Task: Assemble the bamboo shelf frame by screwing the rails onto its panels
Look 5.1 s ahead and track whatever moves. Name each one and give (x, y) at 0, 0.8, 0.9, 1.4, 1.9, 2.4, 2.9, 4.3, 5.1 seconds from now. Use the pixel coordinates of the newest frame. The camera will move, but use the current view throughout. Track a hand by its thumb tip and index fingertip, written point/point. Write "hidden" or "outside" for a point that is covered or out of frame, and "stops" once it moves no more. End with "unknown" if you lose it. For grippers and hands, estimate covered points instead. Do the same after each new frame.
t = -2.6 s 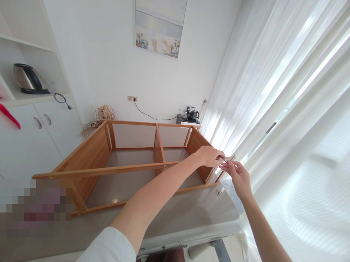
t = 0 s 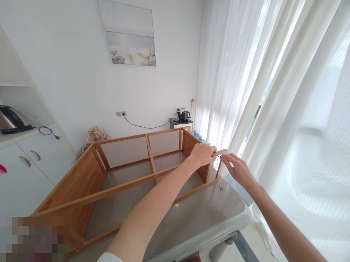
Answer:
left hand: (215, 155)/(214, 153) (214, 154)/(215, 154) (214, 153)/(215, 154) (209, 152)/(215, 153) (210, 152)/(215, 153) (211, 153)/(215, 154) (213, 154)/(216, 154) stops

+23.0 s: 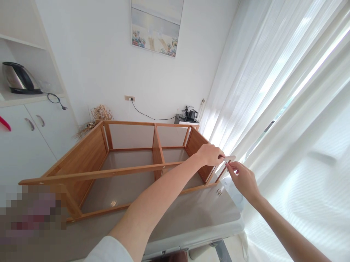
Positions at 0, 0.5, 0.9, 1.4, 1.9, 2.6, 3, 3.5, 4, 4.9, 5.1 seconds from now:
right hand: (227, 165)/(227, 167) (228, 164)/(226, 163) (229, 165)/(226, 163) (227, 163)/(225, 164) (225, 159)/(222, 162) (228, 159)/(223, 162) (226, 163)/(223, 163) (229, 165)/(226, 162) stops

